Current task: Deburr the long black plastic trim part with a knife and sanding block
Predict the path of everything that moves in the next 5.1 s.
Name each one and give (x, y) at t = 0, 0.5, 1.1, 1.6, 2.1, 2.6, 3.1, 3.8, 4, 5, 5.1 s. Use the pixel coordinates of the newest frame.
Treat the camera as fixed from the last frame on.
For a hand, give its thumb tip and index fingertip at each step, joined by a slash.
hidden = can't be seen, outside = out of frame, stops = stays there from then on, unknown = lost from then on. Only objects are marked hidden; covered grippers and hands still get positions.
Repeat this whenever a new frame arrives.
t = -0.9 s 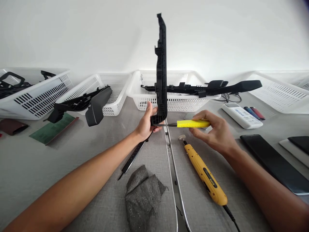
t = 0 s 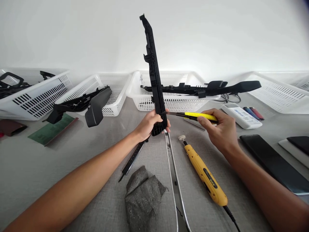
long black plastic trim part: (155, 79) (163, 84) (168, 88) (173, 87) (160, 102) (161, 105) (161, 106) (160, 106) (159, 106) (159, 109) (160, 113)
yellow utility knife: (196, 116) (194, 120) (192, 120) (202, 107) (186, 122) (191, 120) (193, 113) (195, 118) (187, 125) (189, 119) (190, 118)
left hand: (164, 120)/(168, 112) (160, 112)/(169, 110) (160, 104)/(173, 115) (163, 106)/(176, 116) (154, 100)/(169, 110) (155, 101)/(164, 119) (156, 100)/(162, 121) (154, 100)/(161, 119) (155, 100)/(160, 120) (156, 100)/(161, 120) (160, 103)/(163, 121)
right hand: (199, 117)/(200, 119) (197, 119)/(199, 125) (196, 118)/(198, 122) (205, 110)/(206, 116) (189, 126)/(193, 122) (192, 121)/(195, 125) (194, 117)/(200, 110) (193, 121)/(191, 117) (190, 128)/(188, 124) (192, 122)/(191, 123) (194, 119)/(194, 123)

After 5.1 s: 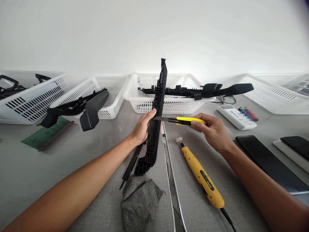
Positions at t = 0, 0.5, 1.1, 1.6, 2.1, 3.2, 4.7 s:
long black plastic trim part: (157, 116) (157, 120) (160, 124) (157, 129) (155, 135) (154, 134) (150, 130)
yellow utility knife: (186, 121) (191, 116) (200, 110) (200, 106) (193, 115) (195, 116) (179, 123)
left hand: (157, 106)/(160, 124) (159, 110)/(160, 126) (165, 118)/(159, 129) (163, 121)/(168, 119) (165, 120)/(167, 124) (163, 119)/(164, 125) (157, 111)/(159, 121)
right hand: (191, 121)/(191, 125) (190, 120)/(194, 117) (198, 114)/(204, 111) (199, 113)/(202, 112) (197, 122)/(199, 119) (200, 122)/(198, 118) (188, 130)/(178, 121)

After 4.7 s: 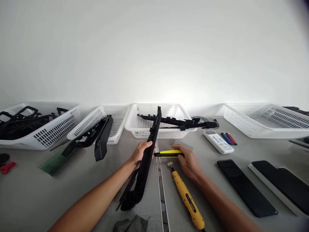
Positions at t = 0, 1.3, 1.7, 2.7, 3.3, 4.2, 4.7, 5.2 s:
long black plastic trim part: (147, 157) (146, 141) (96, 140) (136, 222) (160, 184) (158, 181) (160, 180) (162, 181)
yellow utility knife: (169, 153) (179, 158) (180, 159) (178, 165) stops
white and gray sanding block: (184, 146) (184, 146) (184, 146) (198, 157) (173, 142) (161, 155) (169, 150) (176, 149)
left hand: (152, 141)/(155, 148) (145, 128)/(150, 139) (93, 141)/(111, 144) outside/(138, 194) (167, 162)/(170, 156) (170, 169)/(171, 165) (172, 169)/(164, 174) (174, 176)/(162, 178)
right hand: (179, 156)/(171, 147) (184, 167)/(184, 160) (183, 167)/(182, 163) (215, 153)/(209, 168) (177, 139)/(176, 141) (168, 150)/(170, 150) (171, 148)/(174, 148) (180, 143)/(182, 138)

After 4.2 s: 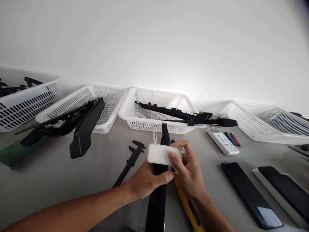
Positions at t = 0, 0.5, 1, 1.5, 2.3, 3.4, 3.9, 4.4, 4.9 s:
long black plastic trim part: (158, 187) (161, 186) (163, 188) (164, 190) (165, 190) (163, 187) (163, 186) stops
white and gray sanding block: (164, 155) (175, 149) (184, 148) (185, 143) (175, 158) (185, 149) (186, 139) (185, 143) (184, 137)
left hand: (175, 173)/(175, 166) (178, 174)/(166, 178) (180, 182)/(164, 184) (180, 188)/(165, 187) (182, 189)/(173, 186) (181, 181)/(166, 181) (182, 180)/(166, 181) (181, 178)/(164, 180) (181, 177)/(162, 178)
right hand: (174, 148)/(175, 148) (178, 146)/(180, 146) (190, 140)/(190, 134) (191, 138)/(194, 138) (181, 146)/(181, 148) (195, 141)/(190, 141) (193, 140)/(193, 131) (187, 145)/(192, 144) (189, 146)/(190, 130)

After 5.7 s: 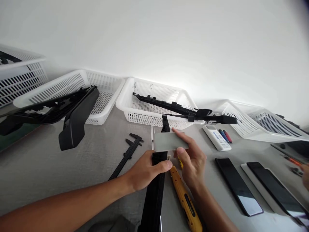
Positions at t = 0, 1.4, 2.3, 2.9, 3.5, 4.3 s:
white and gray sanding block: (170, 141) (182, 133) (183, 132) (195, 130) (188, 130) (177, 142)
right hand: (179, 145)/(176, 131) (191, 135)/(189, 129) (189, 135)/(189, 128) (196, 134)/(199, 129) (187, 134)/(190, 133) (184, 139)/(178, 148)

